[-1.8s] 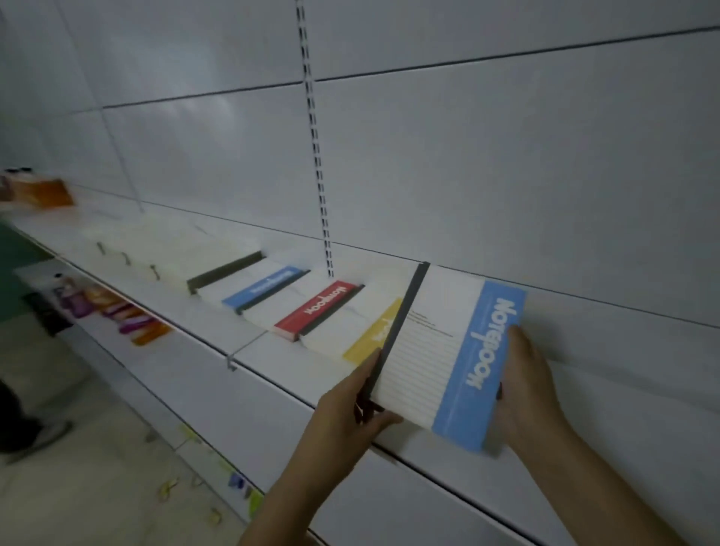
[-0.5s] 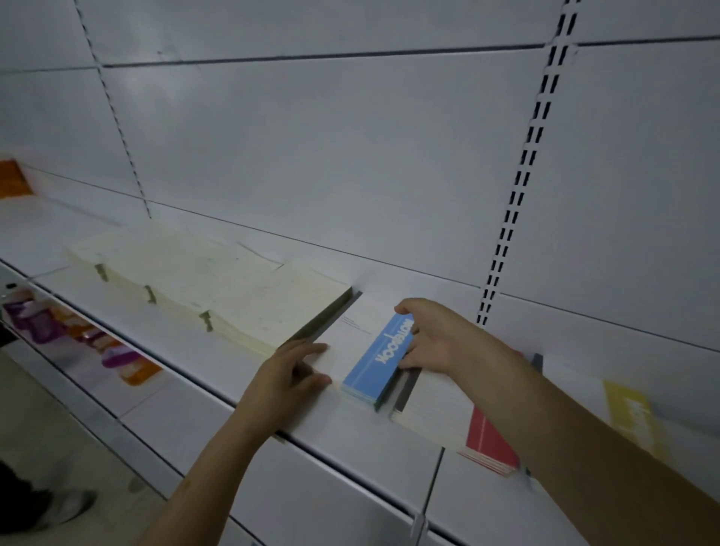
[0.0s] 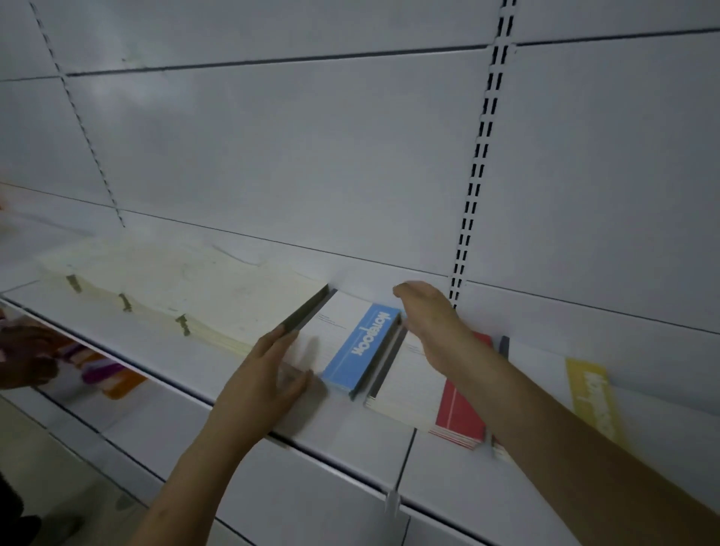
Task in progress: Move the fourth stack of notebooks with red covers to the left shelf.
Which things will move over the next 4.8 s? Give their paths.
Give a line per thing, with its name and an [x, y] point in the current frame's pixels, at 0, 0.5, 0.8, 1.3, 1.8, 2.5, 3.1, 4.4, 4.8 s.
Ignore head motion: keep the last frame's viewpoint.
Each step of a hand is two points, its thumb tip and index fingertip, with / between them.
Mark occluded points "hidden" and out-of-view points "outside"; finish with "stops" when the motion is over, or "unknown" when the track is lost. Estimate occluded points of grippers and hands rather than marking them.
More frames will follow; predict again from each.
stack of red-striped notebooks: hidden outside outside outside outside outside outside outside [486, 361]
left hand: [312, 374]/[297, 330] outside outside outside outside outside outside [673, 528]/[644, 440] [435, 423]/[425, 370]
right hand: [396, 288]/[396, 288] outside outside outside outside outside outside outside [525, 319]/[507, 324]

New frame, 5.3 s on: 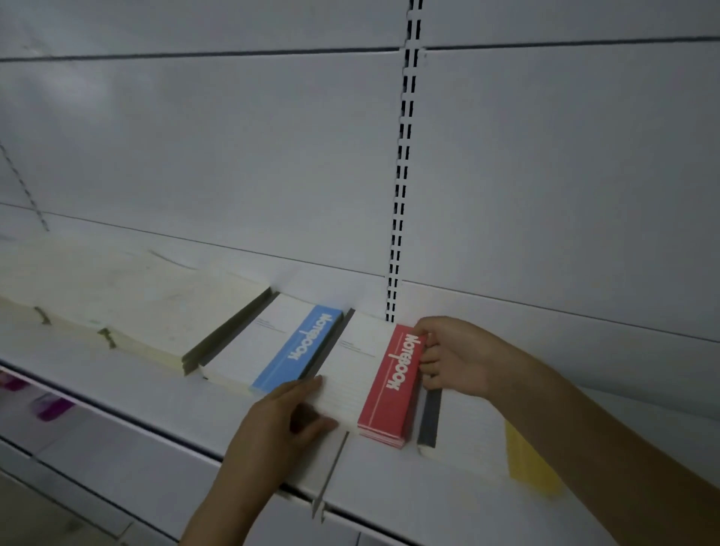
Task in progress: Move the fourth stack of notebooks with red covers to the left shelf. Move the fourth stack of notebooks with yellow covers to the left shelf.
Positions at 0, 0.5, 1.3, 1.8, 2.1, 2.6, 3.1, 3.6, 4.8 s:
left hand: [334, 419]/[325, 377] [331, 410]/[323, 368] outside/[701, 415] outside outside outside outside outside outside
right hand: [406, 340]/[406, 346] [385, 350]/[384, 351] outside outside outside outside outside outside outside

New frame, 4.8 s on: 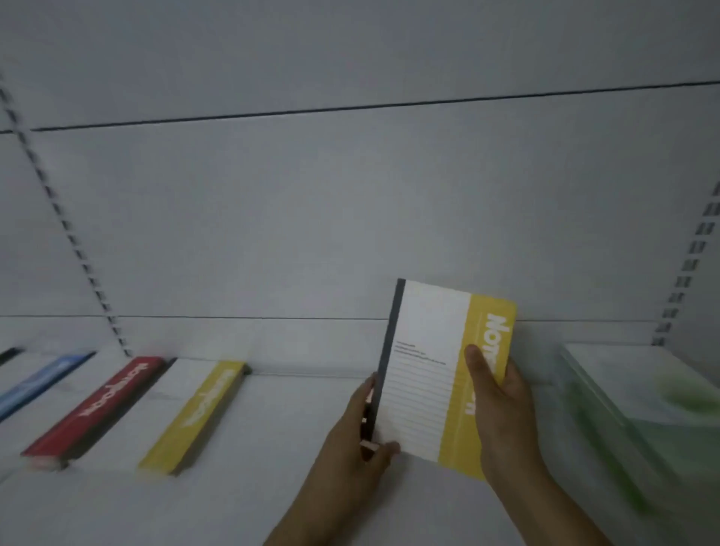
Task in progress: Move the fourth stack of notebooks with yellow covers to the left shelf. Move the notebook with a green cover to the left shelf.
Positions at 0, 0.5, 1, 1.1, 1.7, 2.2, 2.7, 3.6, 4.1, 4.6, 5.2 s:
stack of yellow-striped notebooks: [441, 377] [217, 381] [197, 415] [195, 416] [197, 411] [189, 397] stops
stack of white and mint notebooks with a green tree: [650, 394] [650, 394] [650, 394] [650, 394] [650, 394] [650, 394] [650, 394] [564, 410] [542, 427] [532, 428] [525, 417]
left hand: [397, 442]/[383, 377] [131, 455]/[110, 401] [96, 453]/[110, 424] [93, 453]/[110, 424] [84, 459]/[95, 408] [252, 457]/[284, 414] [572, 483]/[551, 442] [559, 388]/[590, 403] [521, 379]/[548, 396] [519, 397]/[533, 396] [521, 392]/[530, 384]
right hand: [468, 346]/[460, 346] [236, 353]/[231, 347] [209, 376]/[222, 390] [202, 378]/[221, 388] [208, 372]/[225, 380] [297, 316]/[315, 300] [713, 370]/outside [594, 407]/[631, 392] [670, 399]/outside [660, 391]/outside [555, 391]/[589, 356]

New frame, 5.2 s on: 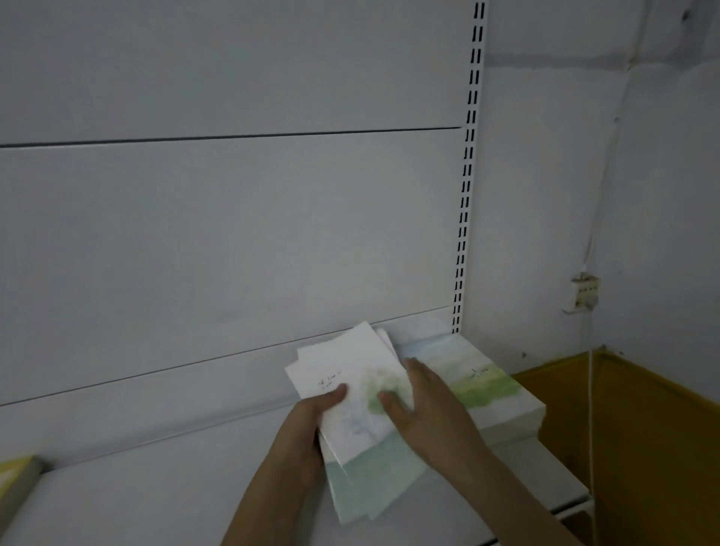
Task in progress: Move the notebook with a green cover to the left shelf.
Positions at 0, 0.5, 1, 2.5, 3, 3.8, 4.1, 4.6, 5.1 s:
stack of white and mint notebooks with a green tree: [360, 417] [309, 409] [68, 532] [78, 503] stops
stack of notebooks with meadow and blue sky covers: [472, 381] [472, 381] [472, 381] [472, 381] [401, 407] [387, 436] [385, 433] [375, 429] [369, 423]
left hand: [352, 395]/[362, 385] [300, 448]/[278, 413] outside [400, 465]/[393, 434] [372, 427]/[382, 410] [354, 428]/[355, 414] [353, 427]/[350, 413] [345, 410]/[341, 400] [375, 476]/[336, 438]
right hand: [378, 386]/[404, 347] [326, 379]/[325, 368] [130, 446]/[146, 454] [471, 384]/[504, 356] [406, 425]/[409, 408] [408, 414]/[401, 383] [461, 391]/[467, 359] [379, 443]/[379, 424] [391, 425]/[395, 379]

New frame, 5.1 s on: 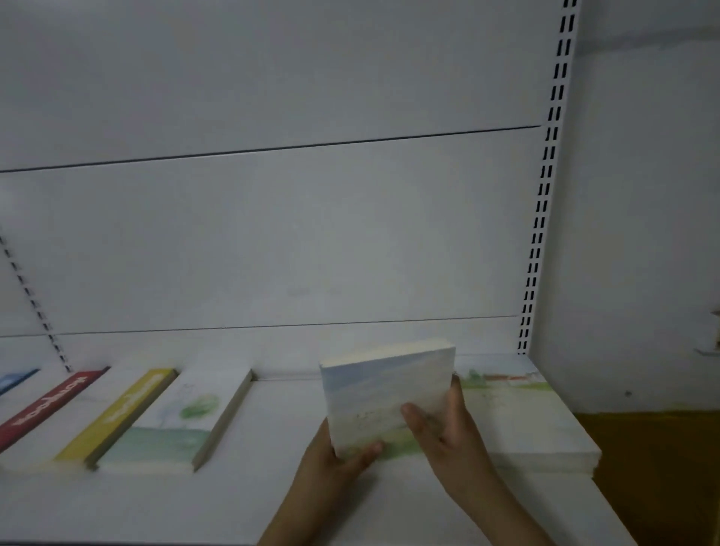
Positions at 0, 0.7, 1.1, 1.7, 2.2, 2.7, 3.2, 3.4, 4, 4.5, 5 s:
stack of notebooks with meadow and blue sky covers: [389, 402] [278, 409] [277, 421] [276, 417] [269, 415] stops
stack of cream notebooks with a red-roofed house: [520, 408] [520, 408] [520, 408] [520, 408] [520, 408] [461, 413] [409, 428] [400, 435] [401, 387] [400, 384] [378, 421]
left hand: [386, 448]/[366, 410] [243, 474]/[232, 394] [239, 481]/[228, 457] [236, 476]/[222, 459] [365, 459]/[382, 414] [409, 389]/[431, 396] [380, 402]/[377, 398] [366, 401]/[357, 399] [375, 380]/[366, 358] [370, 427]/[357, 374] [357, 478]/[333, 406]
right hand: [404, 407]/[421, 369] [306, 382]/[319, 385] [324, 387]/[330, 418] [312, 402]/[310, 392] [461, 362]/[480, 349] [462, 402]/[503, 387] [515, 406]/[559, 394] [509, 406]/[558, 393] [409, 383]/[447, 358] [410, 371]/[416, 359] [391, 394]/[404, 395]

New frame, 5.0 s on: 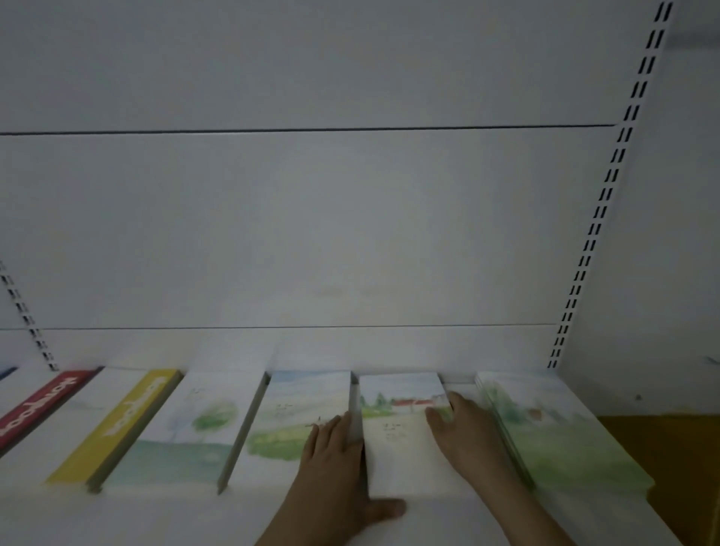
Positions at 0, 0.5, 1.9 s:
stack of green watercolor landscape notebooks: [557, 428] [557, 428] [533, 427]
left hand: [406, 502]/[367, 418] [396, 488]/[364, 417] [525, 487]/[494, 418]
right hand: [429, 405]/[439, 404] [429, 418]/[435, 389] [549, 408]/[561, 407]

